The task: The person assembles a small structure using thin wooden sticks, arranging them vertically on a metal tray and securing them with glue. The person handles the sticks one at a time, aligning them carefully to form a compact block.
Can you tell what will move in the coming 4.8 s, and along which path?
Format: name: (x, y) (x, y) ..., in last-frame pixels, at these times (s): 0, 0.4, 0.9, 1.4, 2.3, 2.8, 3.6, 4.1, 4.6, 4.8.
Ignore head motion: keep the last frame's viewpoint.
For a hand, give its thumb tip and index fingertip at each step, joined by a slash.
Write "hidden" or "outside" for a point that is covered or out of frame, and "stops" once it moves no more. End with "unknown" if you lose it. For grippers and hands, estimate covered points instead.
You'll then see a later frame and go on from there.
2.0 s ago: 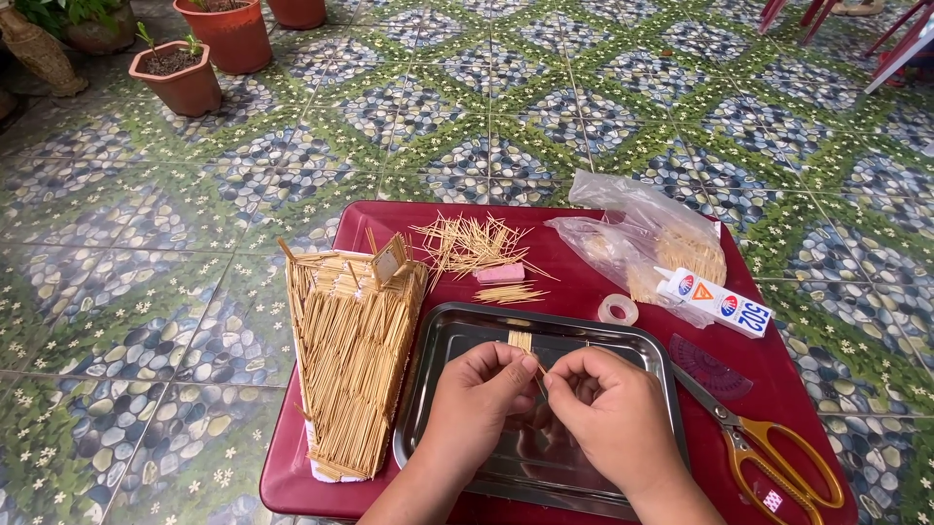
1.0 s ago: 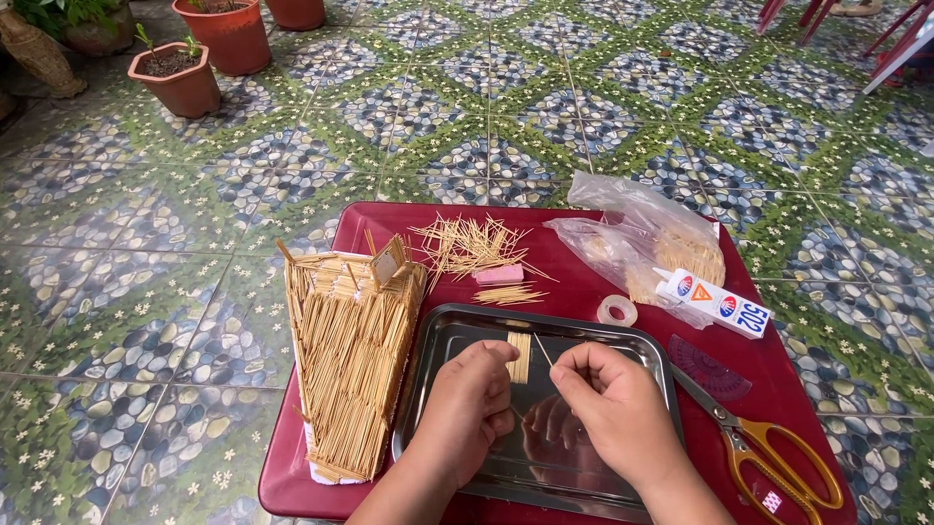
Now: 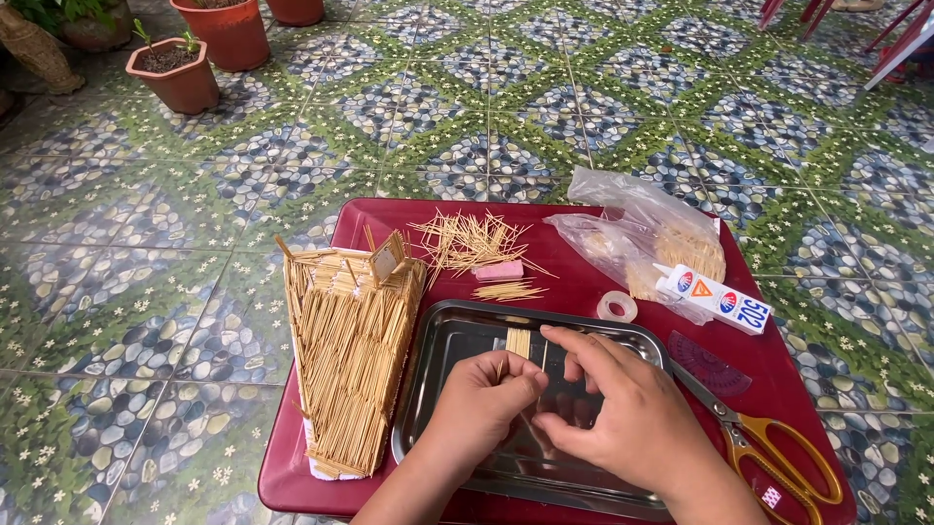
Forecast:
thin wooden toothpick: (541, 375) (534, 369) (545, 386) (542, 381) (550, 400) (542, 384) (551, 376) (545, 369) (547, 347) (540, 348)
left hand: (540, 379)/(537, 387) (534, 368)/(523, 381) (552, 382)/(547, 390) (552, 378)/(542, 392) (557, 404)/(552, 420) (547, 377)/(532, 394) (550, 376)/(539, 390) (551, 376)/(548, 371) (518, 358)/(514, 344) (517, 360)/(515, 347)
right hand: (546, 423)/(544, 332) (576, 384)/(561, 365) (576, 394)/(536, 344) (581, 399)/(562, 404) (561, 400)/(536, 351) (564, 420)/(553, 428) (561, 383)/(556, 383) (566, 370)/(563, 374) (559, 344)/(570, 369) (551, 353)/(568, 381)

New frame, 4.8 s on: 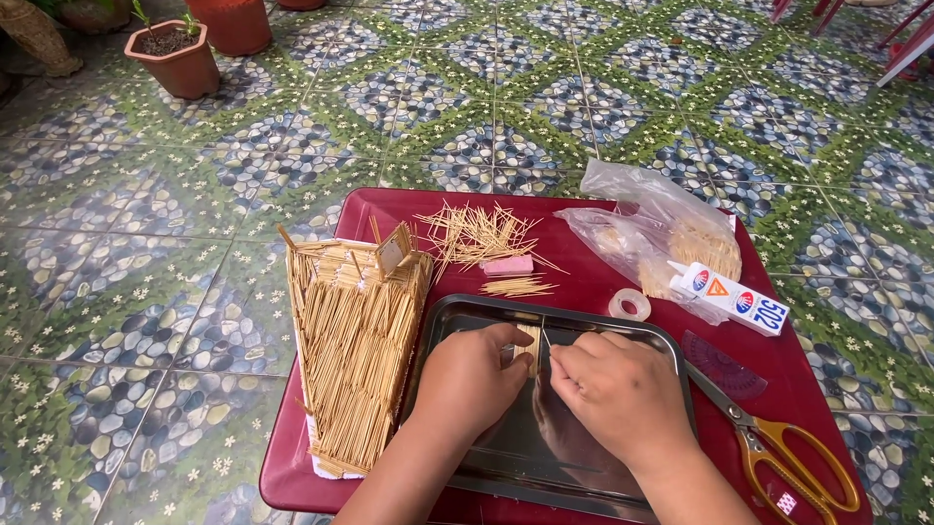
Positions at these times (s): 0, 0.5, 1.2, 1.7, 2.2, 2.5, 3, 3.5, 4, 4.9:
left hand: (526, 358)/(523, 344) (521, 362)/(533, 352) (521, 375)/(538, 349) (522, 375)/(538, 349) (522, 375)/(540, 350) (521, 378)/(538, 348) (518, 379)/(536, 350) (523, 372)/(538, 351) (515, 376)/(536, 350) (519, 387)/(523, 400)
right hand: (561, 351)/(578, 380) (548, 370)/(563, 388) (547, 379)/(563, 391) (548, 382)/(566, 393) (549, 384)/(561, 392) (551, 389)/(556, 389) (559, 393)/(559, 391) (574, 366)/(550, 340) (565, 361)/(544, 336) (550, 359)/(545, 342)

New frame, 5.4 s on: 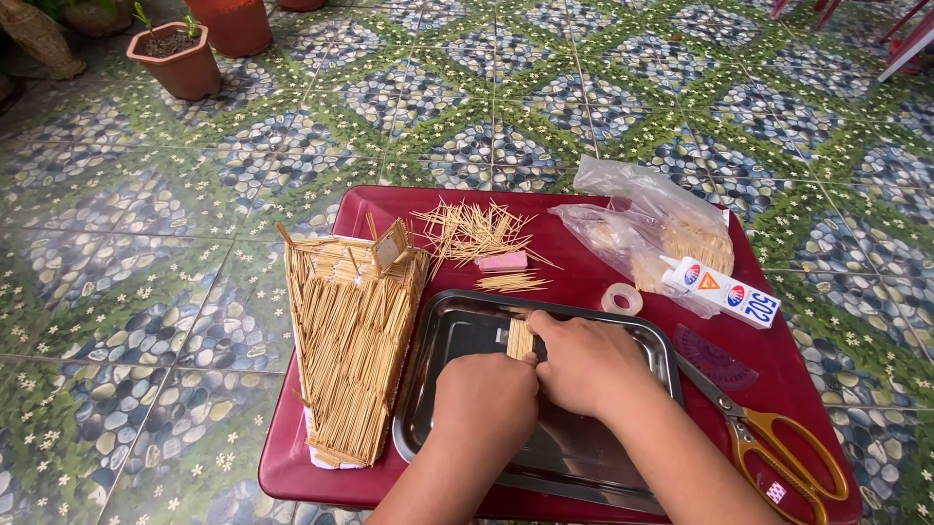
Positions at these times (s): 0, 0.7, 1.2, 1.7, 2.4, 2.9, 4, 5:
left hand: (516, 380)/(524, 383) (512, 392)/(519, 397) stops

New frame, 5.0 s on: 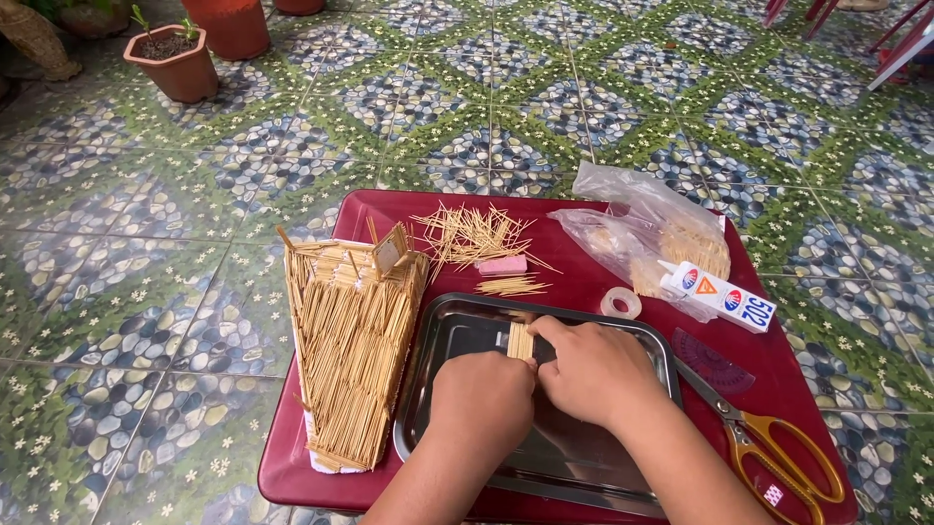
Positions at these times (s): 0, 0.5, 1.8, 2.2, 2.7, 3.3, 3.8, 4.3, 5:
thin wooden toothpick: hidden hidden (542, 384) (544, 390) (567, 377) (564, 371) (540, 361) (542, 375) (551, 385)
thin wooden toothpick: hidden hidden (530, 405) (528, 408) (524, 389) (519, 370) (504, 355) (505, 362) (518, 369)
left hand: (511, 385)/(517, 402) (515, 381)/(521, 396) (560, 387)/(579, 372) (562, 396)/(585, 362) (511, 373)/(524, 366) (561, 382)/(556, 387) (543, 361)/(534, 373) (549, 369)/(541, 383) (559, 386)/(554, 399)
right hand: (549, 363)/(536, 329) (546, 365)/(541, 333) (559, 379)/(543, 359) (554, 379)/(553, 387) (589, 355)/(587, 365) (569, 361)/(570, 374) (585, 374)/(559, 330) (585, 390)/(562, 384) (588, 392)/(542, 343)

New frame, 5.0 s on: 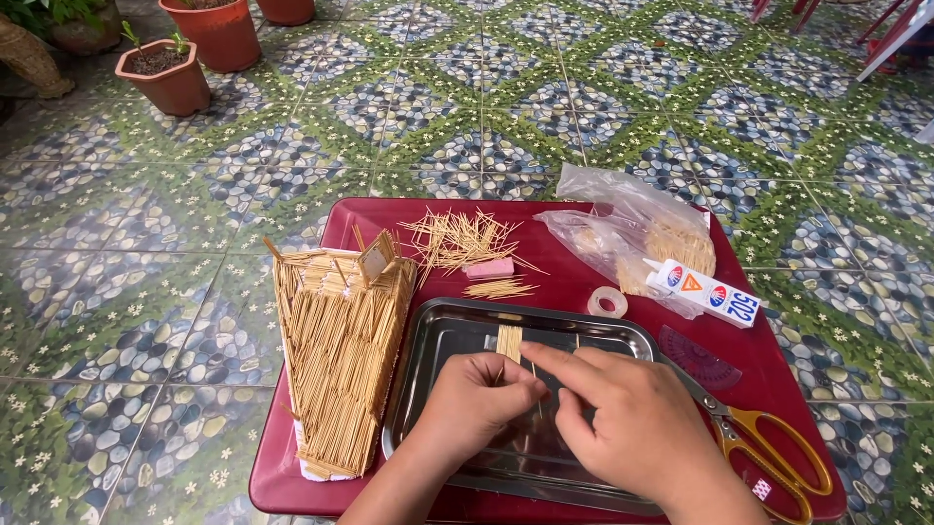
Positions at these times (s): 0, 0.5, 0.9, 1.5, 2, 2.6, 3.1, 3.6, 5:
thin wooden toothpick: (536, 386) (530, 377) (534, 381) (534, 388) (535, 388) (536, 389) (537, 388) (537, 385) (544, 340)
left hand: (543, 387)/(538, 400) (536, 380)/(529, 390) (532, 382)/(530, 390) (539, 389)/(532, 399) (540, 385)/(530, 396) (536, 390)/(536, 393) (540, 385)/(535, 395) (543, 386)/(537, 398) (505, 350)/(507, 360)
right hand: (571, 393)/(524, 346) (568, 407)/(548, 408) (575, 403)/(547, 389) (539, 432)/(530, 350) (540, 431)/(533, 353) (539, 430)/(532, 357) (540, 429)/(533, 356) (541, 426)/(530, 349) (559, 341)/(558, 357)

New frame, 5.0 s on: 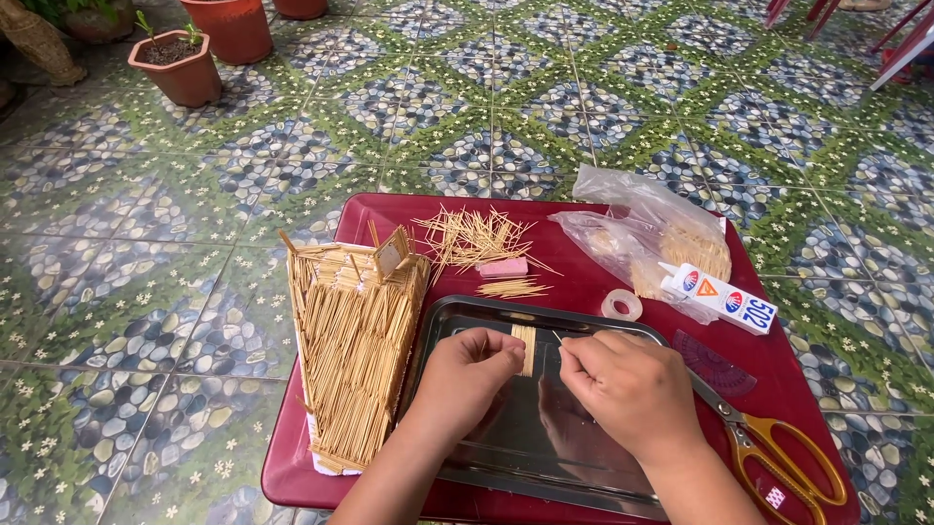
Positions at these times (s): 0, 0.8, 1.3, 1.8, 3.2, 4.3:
thin wooden toothpick: (560, 341) (540, 354) stops
left hand: (521, 349)/(522, 360) (520, 370)/(521, 351) (520, 388)/(539, 352) (523, 390)/(538, 351) stops
right hand: (576, 343)/(574, 358) (549, 369)/(556, 384) (548, 374)/(563, 389) (547, 377)/(563, 391) (544, 383)/(557, 395) (552, 396)/(558, 401)

